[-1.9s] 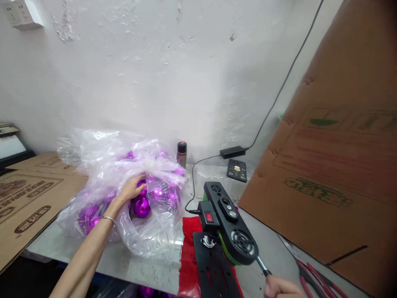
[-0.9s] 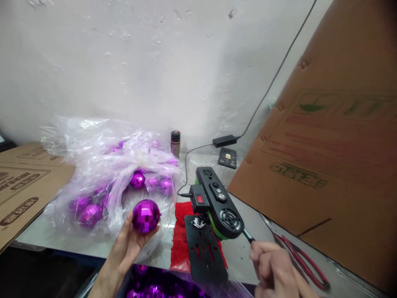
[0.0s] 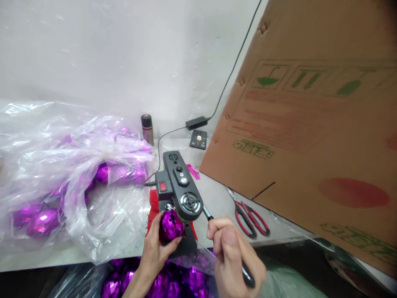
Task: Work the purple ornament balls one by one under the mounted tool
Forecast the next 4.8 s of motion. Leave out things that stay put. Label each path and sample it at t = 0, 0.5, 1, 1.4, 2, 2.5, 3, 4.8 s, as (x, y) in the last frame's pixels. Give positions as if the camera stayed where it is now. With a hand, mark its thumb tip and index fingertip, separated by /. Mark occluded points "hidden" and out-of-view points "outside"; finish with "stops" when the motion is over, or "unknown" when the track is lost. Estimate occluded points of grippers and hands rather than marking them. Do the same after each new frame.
purple faceted ornament ball: (172, 225) (180, 228) (180, 229) (180, 229) (180, 228) (180, 227) (179, 227) hidden
purple faceted ornament ball: (103, 173) (103, 173) (103, 173) (103, 173) (103, 173) (103, 173) (103, 173) (152, 233)
drill press lever with black grip: (227, 244) (226, 244) (223, 244) (220, 245) (220, 246) (214, 247) (228, 238) (223, 244)
left hand: (176, 236)/(165, 212) (184, 237)/(176, 211) (186, 239)/(174, 212) (185, 239)/(175, 213) (185, 238)/(176, 212) (185, 237)/(176, 211) (184, 241)/(173, 212) (148, 229)/(146, 217)
right hand: (226, 228)/(216, 260) (226, 228)/(216, 261) (227, 238)/(210, 261) (229, 238)/(210, 261) (228, 244)/(208, 262) (226, 246)/(207, 264) (226, 224)/(218, 254) (220, 232)/(212, 259)

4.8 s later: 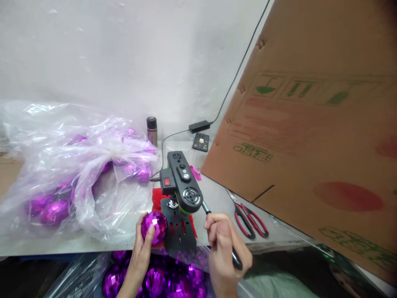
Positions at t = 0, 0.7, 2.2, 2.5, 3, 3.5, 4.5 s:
purple faceted ornament ball: (154, 228) (176, 222) (180, 225) (181, 225) (181, 224) (182, 224) hidden
drill press lever with black grip: (221, 233) (220, 235) (221, 236) (221, 239) (218, 237) (214, 242) (219, 236)
left hand: (151, 224)/(148, 213) (182, 230)/(171, 208) (187, 234)/(177, 212) stops
right hand: (219, 222)/(210, 247) (221, 226)/(211, 247) (222, 227)/(211, 249) (223, 231)/(207, 249) (224, 230)/(207, 251) (222, 238)/(204, 254) (221, 225)/(208, 248)

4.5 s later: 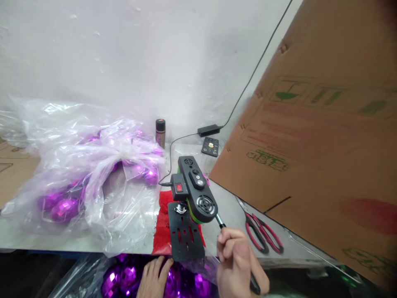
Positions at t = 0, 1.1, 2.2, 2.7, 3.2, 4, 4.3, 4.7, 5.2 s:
purple faceted ornament ball: (138, 171) (141, 173) (167, 229) (180, 228) (187, 230) (189, 231) (189, 230) (189, 231) (171, 224)
drill press lever with black grip: (236, 251) (234, 251) (239, 250) (239, 251) (243, 248) (245, 244) stops
right hand: (239, 239)/(224, 262) (236, 241)/(219, 260) (238, 235)/(227, 262) (237, 238)/(226, 264) (241, 235)/(228, 261) (243, 223)/(230, 254) (244, 223)/(230, 254) (244, 224)/(229, 253) (243, 222)/(227, 251)

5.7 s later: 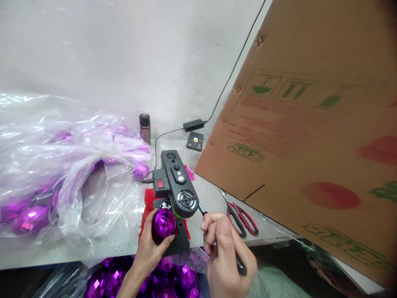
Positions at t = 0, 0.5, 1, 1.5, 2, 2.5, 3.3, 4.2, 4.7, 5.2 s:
purple faceted ornament ball: (164, 223) (165, 230) (168, 229) (174, 227) (174, 227) (174, 227) (175, 225) hidden hidden hidden
purple faceted ornament ball: (141, 171) (141, 171) (141, 171) (141, 171) (141, 171) (141, 171) (141, 171) (141, 171) (141, 171) (126, 200)
drill press lever with black grip: (221, 238) (221, 237) (221, 237) (222, 236) (216, 243) stops
left hand: (169, 231)/(156, 210) (168, 243)/(158, 217) (168, 240)/(160, 215) (178, 239)/(169, 211) (179, 235)/(170, 212) stops
right hand: (221, 220)/(207, 249) (221, 217)/(206, 247) (221, 214)/(207, 246) (221, 215)/(209, 249) (217, 236)/(202, 256) (220, 235)/(202, 257) (220, 239)/(201, 258) (217, 229)/(205, 254) (217, 228)/(204, 252) (217, 229)/(203, 252)

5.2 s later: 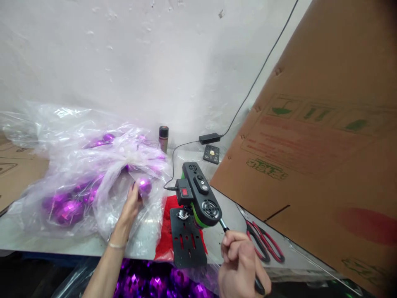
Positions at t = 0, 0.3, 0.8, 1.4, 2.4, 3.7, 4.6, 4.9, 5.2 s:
purple faceted ornament ball: (147, 204) (135, 227) (168, 246) (179, 236) (174, 229) (189, 237) stops
drill press lever with black grip: (240, 253) (240, 252) (245, 250) (244, 251) (248, 249) (240, 254) (237, 255) (236, 255) (228, 257)
right hand: (244, 240)/(229, 262) (245, 236)/(230, 261) (247, 230)/(231, 257) (244, 232)/(232, 262) (248, 228)/(238, 260) (249, 246)/(227, 265) (246, 248)/(225, 266) (245, 248)/(225, 266) (238, 254)/(217, 268)

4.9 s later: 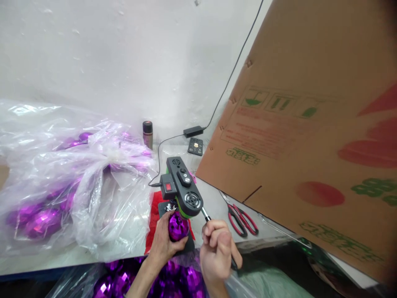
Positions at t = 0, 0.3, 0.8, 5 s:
drill press lever with black grip: (218, 238) (211, 240) (223, 225) hidden
clear plastic bag of purple balls: (78, 178) (78, 178) (78, 178) (77, 155)
right hand: (225, 230)/(208, 249) (219, 236)/(203, 252) (226, 213)/(214, 239) (112, 159)/(122, 146)

